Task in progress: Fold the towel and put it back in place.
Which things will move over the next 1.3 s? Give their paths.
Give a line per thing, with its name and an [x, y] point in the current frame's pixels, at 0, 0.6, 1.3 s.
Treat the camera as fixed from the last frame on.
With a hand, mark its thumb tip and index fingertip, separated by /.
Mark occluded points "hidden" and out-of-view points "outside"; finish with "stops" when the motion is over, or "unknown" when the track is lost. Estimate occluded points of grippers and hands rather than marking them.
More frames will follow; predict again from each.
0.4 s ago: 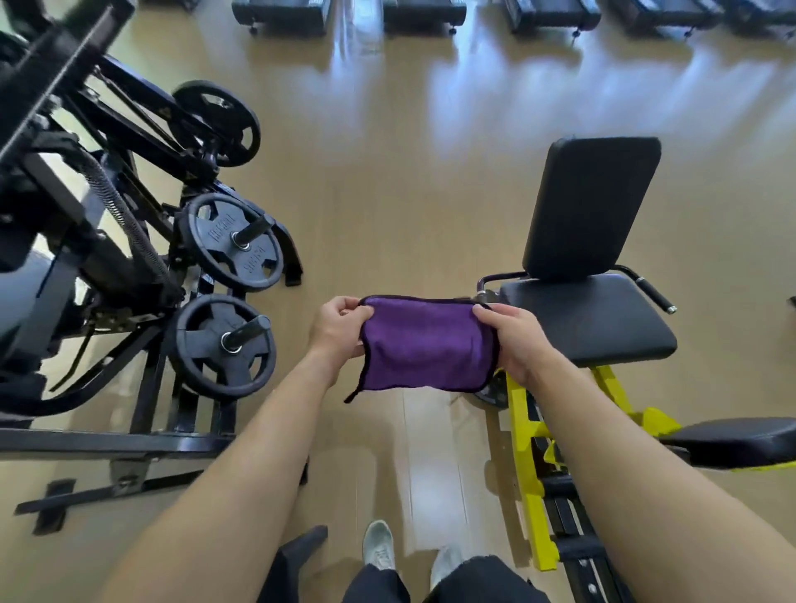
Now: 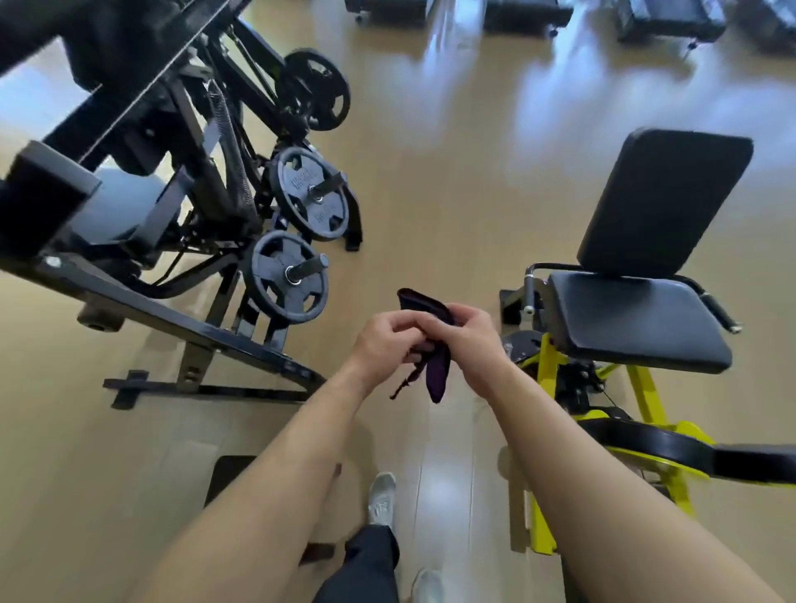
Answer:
purple and black towel: [432, 346] [299, 446] [222, 563]
left hand: [418, 336]/[439, 331] [247, 496]/[275, 461] [207, 558]/[224, 537]
right hand: [420, 317]/[418, 323] [354, 390]/[340, 375] [232, 576]/[227, 557]

